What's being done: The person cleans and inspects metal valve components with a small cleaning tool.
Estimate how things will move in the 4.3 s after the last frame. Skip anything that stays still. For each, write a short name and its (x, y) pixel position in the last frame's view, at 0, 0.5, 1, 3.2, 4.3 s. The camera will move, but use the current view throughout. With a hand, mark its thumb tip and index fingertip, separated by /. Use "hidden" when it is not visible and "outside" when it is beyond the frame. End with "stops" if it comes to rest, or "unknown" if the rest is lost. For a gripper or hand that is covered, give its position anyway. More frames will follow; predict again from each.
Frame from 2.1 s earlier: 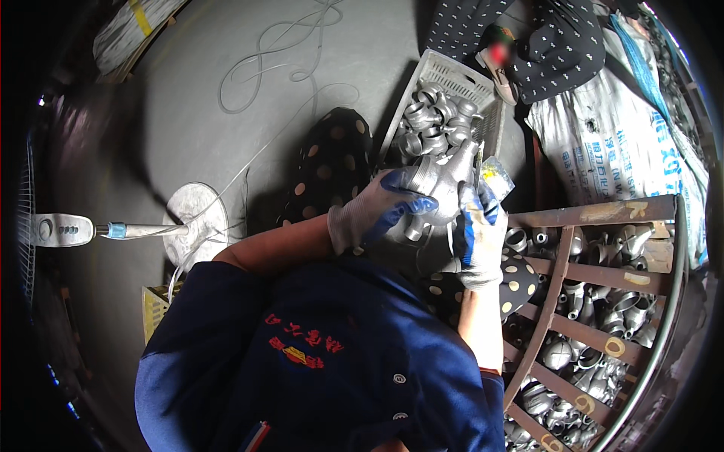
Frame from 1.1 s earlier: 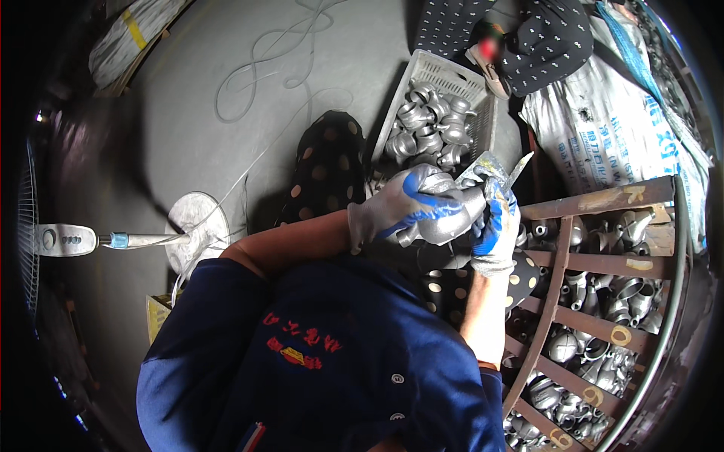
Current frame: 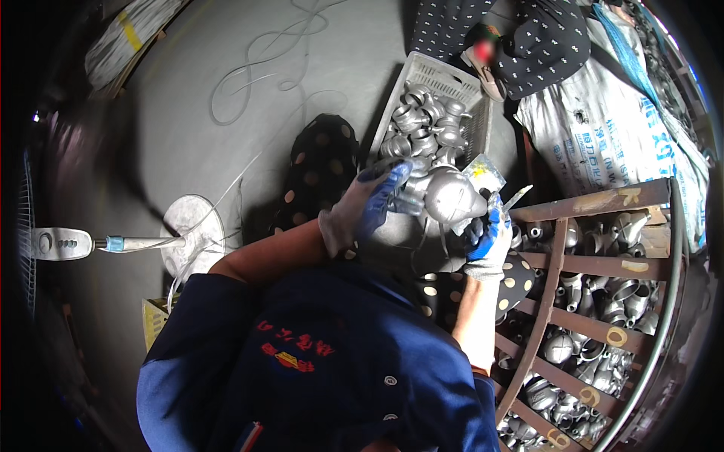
silver metal valve body: (449, 197) (437, 184) (439, 187) hidden hidden
thin metal scraper knife: (514, 200) (506, 190) (498, 191) hidden (461, 175)
left hand: (400, 170)/(417, 165) (402, 156)/(414, 146) (413, 152)/(423, 139) (374, 87)/(383, 90) (397, 161)/(395, 158)
right hand: (496, 196)/(487, 193) (486, 204)/(482, 200) (487, 210)/(474, 206) (525, 190)/(517, 157) (460, 193)/(453, 183)

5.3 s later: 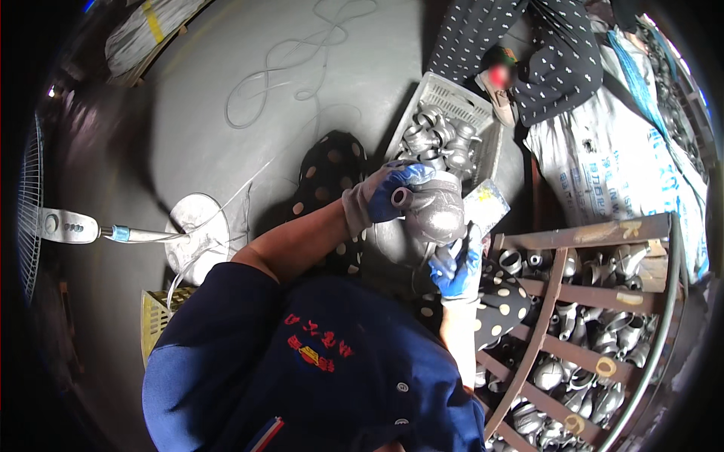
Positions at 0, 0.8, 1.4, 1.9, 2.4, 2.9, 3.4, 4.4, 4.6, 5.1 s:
silver metal valve body: (433, 210) (434, 210) (426, 182) (433, 188) (434, 195) (404, 162) (417, 154) (446, 186) (414, 187) (452, 186)
thin metal scraper knife: (465, 243) (506, 206) (457, 224) (448, 227) (469, 240) (447, 202) (462, 193) (445, 219) (442, 225) (474, 230)
left hand: (428, 194)/(443, 179) (411, 221)/(430, 209) (422, 211)/(437, 194) (422, 227)/(436, 210) (433, 232)/(444, 212) (408, 187)/(422, 172) (405, 178)/(411, 173) (424, 222)/(442, 211) (392, 198)/(403, 186) (440, 218)/(450, 203)
right hand: (476, 232)/(459, 231) (495, 227)/(506, 207) (454, 255)/(463, 225) (448, 252)/(453, 238) (462, 258)/(468, 228) (461, 238)/(460, 214) (473, 229)/(472, 201) (481, 259)/(477, 239) (451, 258)/(451, 228) (483, 262)/(475, 238)

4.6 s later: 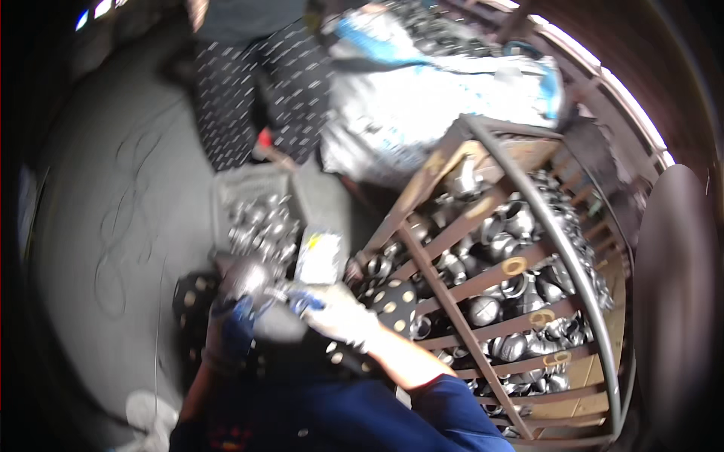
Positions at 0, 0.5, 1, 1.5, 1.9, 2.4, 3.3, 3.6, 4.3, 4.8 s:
silver metal valve body: (247, 282) (263, 264) (252, 275) (258, 278) (259, 283) (258, 278) (259, 275) (256, 282) (264, 281) (257, 279)
thin metal scraper knife: (281, 295) (303, 281) (298, 283) (292, 292) (293, 292) (297, 303) (305, 289) (295, 291) (298, 295) (296, 300)
left hand: (237, 302)/(240, 287) (272, 293)/(271, 276) (262, 291)/(265, 268) (267, 305)/(265, 281) (281, 313)/(270, 286) (260, 304)/(259, 282) (266, 301)/(270, 291) (269, 306)/(269, 290) (280, 316)/(266, 289) (255, 300)/(260, 281)
right hand: (306, 312)/(290, 291) (328, 296)/(308, 285) (321, 298)/(309, 287) (317, 308)/(307, 297) (319, 307)/(314, 294) (317, 312)/(303, 297) (319, 300)/(308, 287) (323, 306)/(309, 294) (324, 307)/(315, 298) (321, 310)/(305, 296)

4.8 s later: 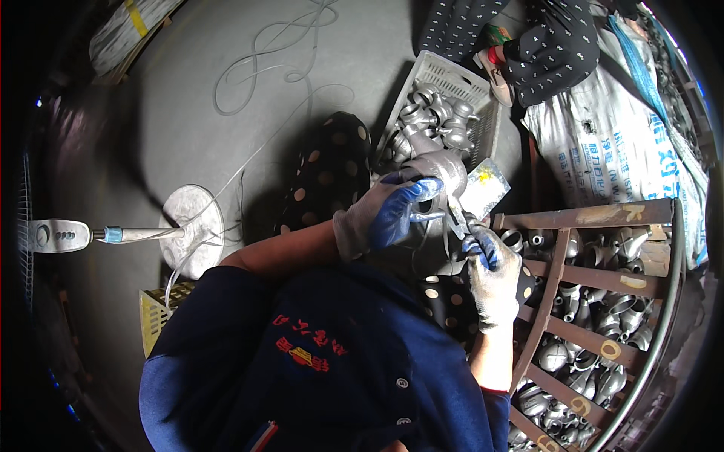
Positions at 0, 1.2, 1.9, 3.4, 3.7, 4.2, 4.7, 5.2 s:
silver metal valve body: (438, 175) (434, 173) (430, 174) (433, 184) (430, 184) (438, 190) (438, 213) (443, 222)
thin metal scraper knife: (458, 223) (470, 226) (451, 218) (454, 224) (456, 227) (488, 219) (510, 199) (510, 181)
left hand: (422, 193)/(436, 179) (419, 199)/(428, 193) (417, 183)/(432, 168) (422, 182)/(430, 176) (424, 195)/(434, 188) (425, 202)/(431, 199) (440, 210)/(450, 205) (448, 226)/(454, 212)
right hand: (473, 251)/(470, 227) (474, 237)/(476, 216) (465, 252)/(464, 231) (470, 243)/(468, 224) (465, 235)/(466, 218) (473, 235)/(469, 216) (482, 228)/(487, 207) (487, 204)/(474, 191)

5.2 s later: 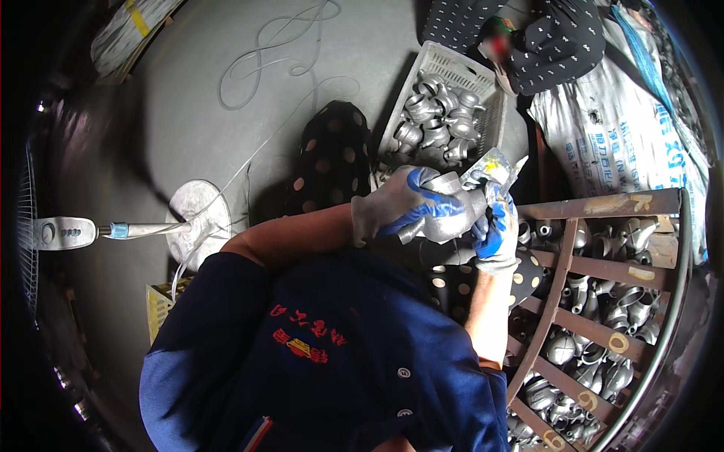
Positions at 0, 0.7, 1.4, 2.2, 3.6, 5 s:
silver metal valve body: (450, 210) (471, 206) (479, 201) (480, 197) (448, 186) (444, 194)
thin metal scraper knife: (517, 169) (528, 198) (539, 205) (540, 209) (516, 198) (535, 192)
left hand: (456, 213)/(462, 200) (436, 238)/(458, 211) (446, 224)/(465, 182) (441, 218)/(455, 181) (419, 150)/(429, 147) (444, 207)/(462, 165)
right hand: (495, 192)/(482, 180) (514, 200)/(502, 194) (523, 207)/(508, 193) (524, 209)/(514, 198) (490, 210)/(484, 206) (490, 204)/(496, 185)

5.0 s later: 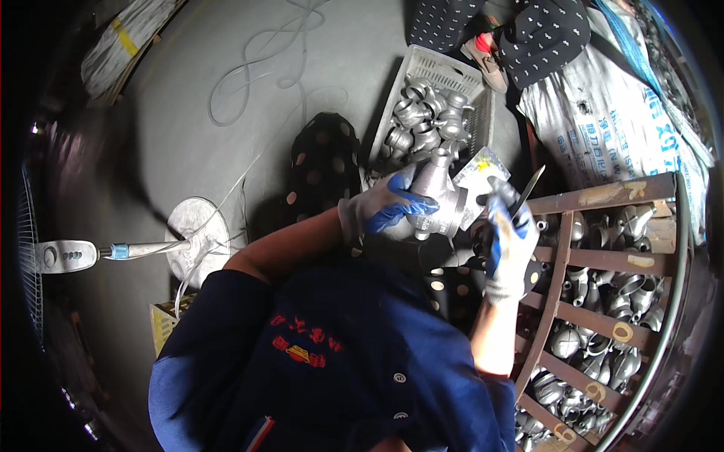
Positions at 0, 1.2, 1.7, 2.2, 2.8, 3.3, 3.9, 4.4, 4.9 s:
silver metal valve body: (436, 199) (431, 178) (430, 183) (426, 180) (428, 181) stops
thin metal scraper knife: (527, 190) (459, 221) (467, 217) (469, 211) (466, 210) (462, 213) (470, 218) (471, 219) (466, 208)
left hand: (436, 212)/(452, 168) (436, 206)/(441, 160) (430, 208)/(438, 160) (434, 202)/(437, 159) (439, 206)/(441, 164) (438, 203)/(441, 163) (435, 203)/(438, 165) (438, 207)/(442, 162) (438, 207)/(436, 150)
right hand: (482, 205)/(487, 185) (471, 247)/(472, 225) (484, 236)/(474, 221) (475, 232)/(478, 215) (474, 237)/(475, 219) (472, 243)/(472, 221) (479, 244)/(475, 225) (478, 242)/(477, 224) (474, 239)/(475, 216)

